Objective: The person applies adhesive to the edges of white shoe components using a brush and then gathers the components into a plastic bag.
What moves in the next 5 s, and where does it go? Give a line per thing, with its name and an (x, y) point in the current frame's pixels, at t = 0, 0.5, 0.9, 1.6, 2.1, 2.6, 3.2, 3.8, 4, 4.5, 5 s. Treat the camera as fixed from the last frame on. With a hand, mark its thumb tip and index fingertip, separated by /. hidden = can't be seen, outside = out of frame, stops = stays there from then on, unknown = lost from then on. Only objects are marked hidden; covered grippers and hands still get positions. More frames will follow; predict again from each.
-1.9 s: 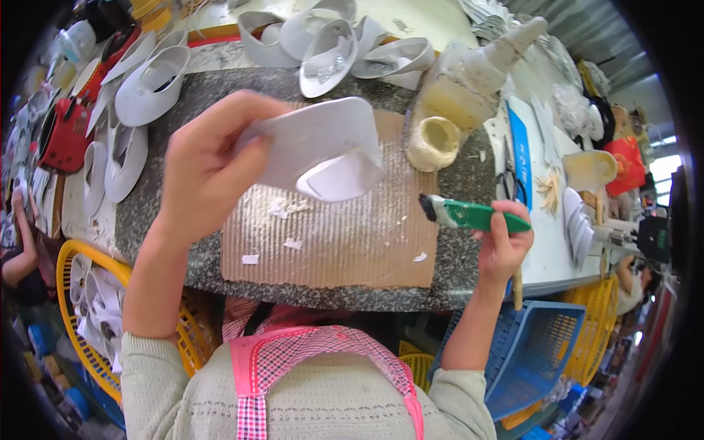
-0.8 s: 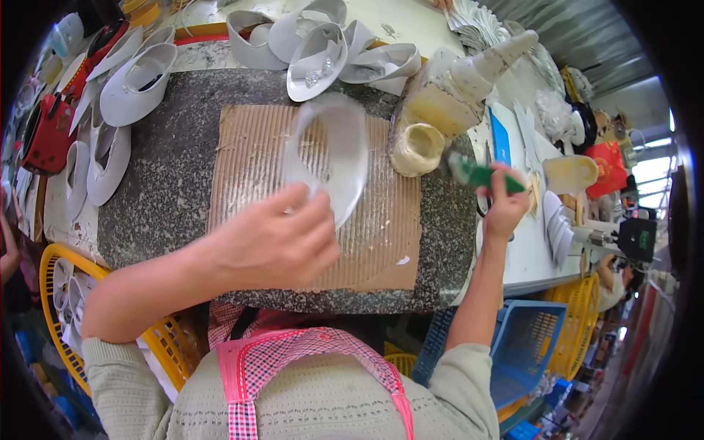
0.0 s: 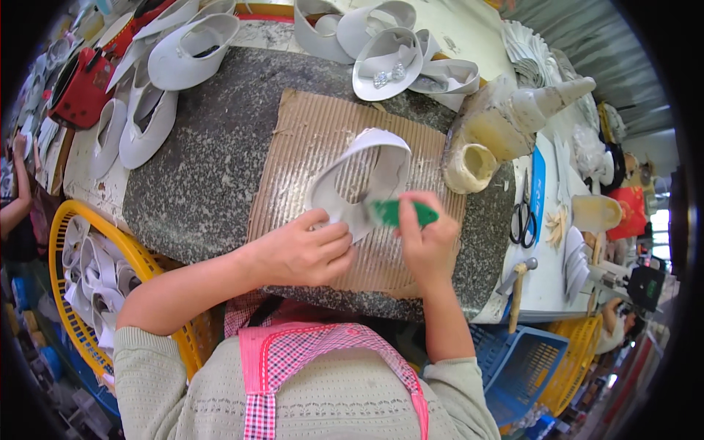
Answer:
green-handled glue brush: (398, 212) (326, 215) (360, 198) (391, 248) (408, 245) (423, 319) (484, 245) (398, 142) (412, 191) (416, 229) (377, 249)
white shoe upper: (361, 181) (335, 185) (334, 191) (341, 168) (134, 81) (119, 93) stops
white shoe upper: hidden hidden hidden hidden hidden hidden hidden (363, 87) (372, 127) (404, 168) (384, 160)
white shoe upper: (373, 25) (373, 25) (373, 25) (373, 25) (373, 25) (373, 25) (390, 38) (305, 11) (308, 37) (342, 96) (290, 50)
left hand: (329, 262)/(335, 251) (298, 250)/(308, 234) (298, 247)/(309, 234) (294, 194)/(300, 189) (93, 118)/(96, 112) (218, 93)/(222, 69) (375, 39)/(369, 32) outside outside (380, 114)/(362, 102) (361, 131)/(386, 97)
right hand: (412, 199)/(413, 196) (338, 225)/(330, 222) (362, 206)/(353, 200) (421, 233)/(423, 228) (435, 239)/(429, 231) (423, 333)/(388, 301) (492, 234)/(492, 218) (394, 121)/(386, 105) (407, 164)/(406, 153) (420, 206)/(424, 194) (383, 224)/(380, 206)

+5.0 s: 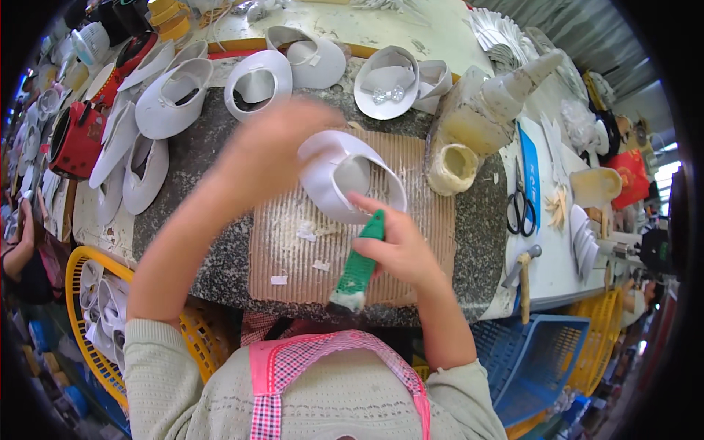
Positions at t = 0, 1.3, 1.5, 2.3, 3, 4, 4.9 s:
green-handled glue brush: (359, 262) (369, 175) (366, 230) (509, 183) (346, 223) (416, 200) (390, 252)
white shoe upper: (351, 177) (308, 206) (304, 208) (301, 177) (280, 171) (292, 202) (312, 214)
left hand: (322, 155)/(338, 118) (285, 251)/(284, 239) (287, 249)/(288, 232) (307, 188)/(301, 171) (217, 139)/(300, 138) (339, 196)/(337, 171) (282, 210)/(273, 194)
right hand: (360, 238)/(356, 221) (371, 179)/(366, 169) (373, 228)/(362, 222) (508, 186)/(511, 178) (363, 230)/(355, 225) (430, 208)/(440, 199) (397, 259)/(401, 247)

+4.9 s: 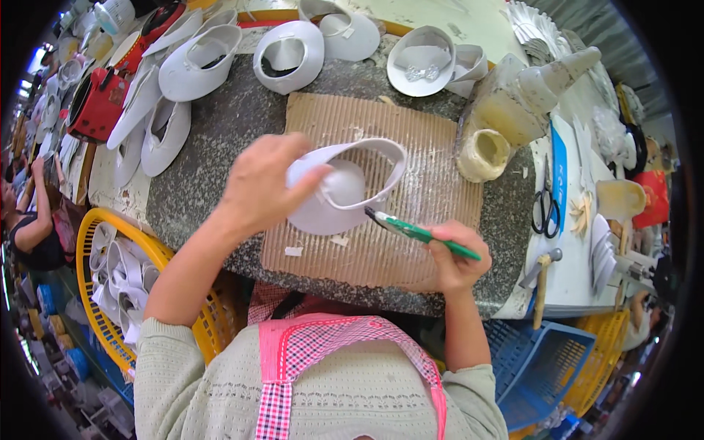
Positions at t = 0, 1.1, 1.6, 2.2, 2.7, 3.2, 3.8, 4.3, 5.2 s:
green-handled glue brush: (420, 234) (405, 215) (325, 229) (418, 262) (506, 174) (430, 165) (536, 184) (425, 192) (369, 167)
white shoe upper: (344, 185) (343, 183) (337, 182) (370, 199) (368, 146) (409, 134) (379, 124) (408, 166) (360, 182)
left hand: (314, 177)/(307, 160) (286, 189)/(278, 154) (288, 208)/(276, 175) (319, 217)/(339, 157) (319, 157)/(337, 118) (387, 117)/(407, 95) (385, 195)/(401, 178) (383, 241)/(380, 231) (322, 231)/(331, 221)
right hand: (426, 243)/(432, 230) (427, 224)/(429, 211) (320, 200)/(328, 203) (424, 233)/(424, 232) (543, 178)/(540, 171) (429, 184)/(430, 175) (552, 187)/(548, 180) (439, 187)/(436, 182) (378, 202)/(364, 198)

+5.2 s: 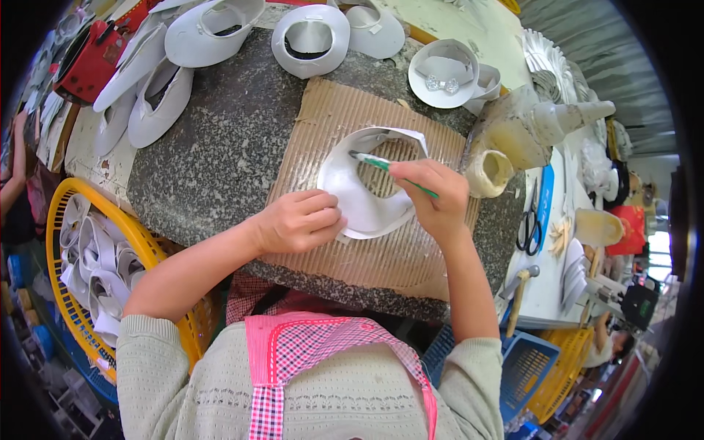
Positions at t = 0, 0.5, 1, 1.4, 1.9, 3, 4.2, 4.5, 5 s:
green-handled glue brush: (391, 170) (410, 209) (441, 231) (437, 245) (441, 238) (437, 157) (482, 199) (448, 225) (518, 197)
white shoe upper: (371, 181) (369, 181) (388, 164) outside (175, 12) stops
white shoe upper: (310, 41) (310, 41) (310, 41) (310, 41) (310, 41) (365, 169) (391, 153) (356, 138) (360, 139)
left hand: (326, 227)/(339, 218) (323, 228)/(339, 217) (341, 183)/(355, 173) outside (291, 44)/(285, 16) (345, 209)/(351, 190) (390, 133)/(387, 146) (325, 99)/(366, 129) (390, 105)/(379, 131)
right hand: (393, 206)/(382, 200) (409, 223)/(407, 214) (464, 231)/(465, 223) (466, 241)/(459, 234) (476, 237)/(470, 230) (437, 176)/(437, 166) (508, 203)/(511, 194) (462, 218)/(459, 214) (517, 200)/(518, 193)

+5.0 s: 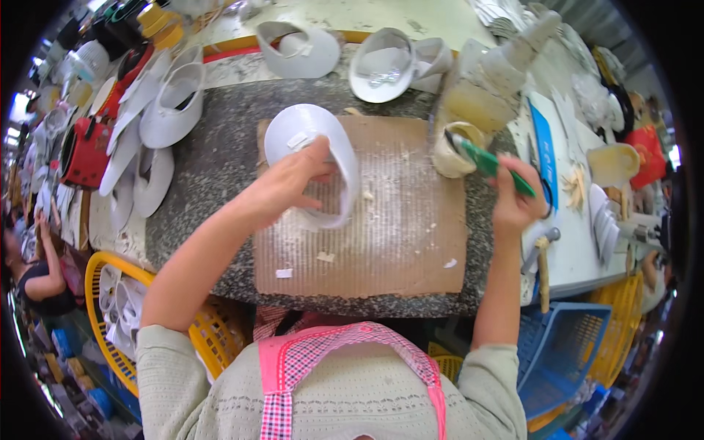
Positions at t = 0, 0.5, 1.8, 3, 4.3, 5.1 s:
green-handled glue brush: (488, 163) (495, 197) (342, 223) (506, 169) (491, 177) (399, 171)
white shoe upper: (312, 161) (310, 172) (351, 164) (329, 154) (334, 101) (355, 181)
left hand: (310, 125)/(328, 148) (336, 211)/(342, 179) (288, 178)/(282, 169) (277, 160)/(292, 143) (351, 173)/(367, 159) (344, 246)/(344, 238)
right hand: (489, 167)/(488, 159) (519, 197)/(515, 189) (349, 230)/(348, 218) (499, 169)/(499, 161) (513, 176)/(517, 168) (400, 174)/(400, 165)

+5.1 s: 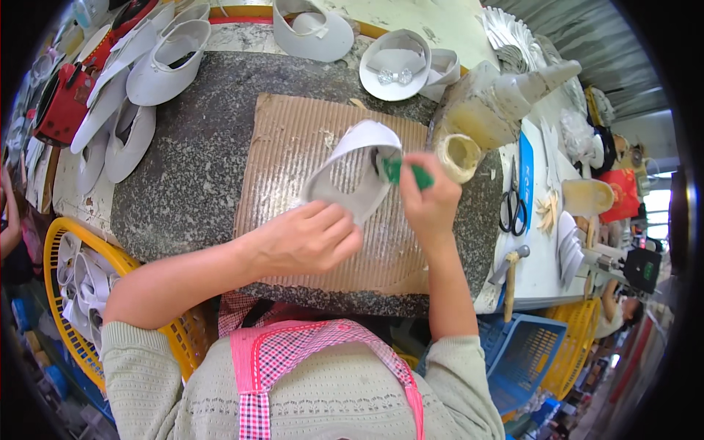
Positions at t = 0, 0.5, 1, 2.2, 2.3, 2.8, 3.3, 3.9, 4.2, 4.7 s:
green-handled glue brush: (400, 170) (335, 174) (340, 191) (404, 234) (410, 234) (452, 231) (482, 179) (382, 188) (386, 154) (491, 170)
white shoe upper: (354, 174) (326, 181) (327, 184) (90, 110) (85, 109) stops
white shoe upper: (312, 30) (312, 30) (312, 30) (312, 30) (312, 30) (300, 37) (316, 183) (317, 185) (325, 184) (298, 106)
left hand: (334, 238)/(336, 230) (296, 238)/(311, 224) (297, 239)/(308, 225) (77, 159)/(77, 160) (74, 148)/(65, 150) (271, 48)/(277, 32) (300, 225)/(313, 188) (317, 230)/(296, 205) (317, 237)/(302, 213) (293, 169)/(291, 138)
right hand: (401, 174)/(403, 165) (344, 183)/(339, 173) (358, 209)/(350, 203) (428, 233)/(428, 220) (434, 233)/(433, 218) (470, 237)/(475, 228) (501, 185)/(503, 178) (391, 190)/(385, 180) (396, 162)/(389, 152) (490, 178)/(492, 170)

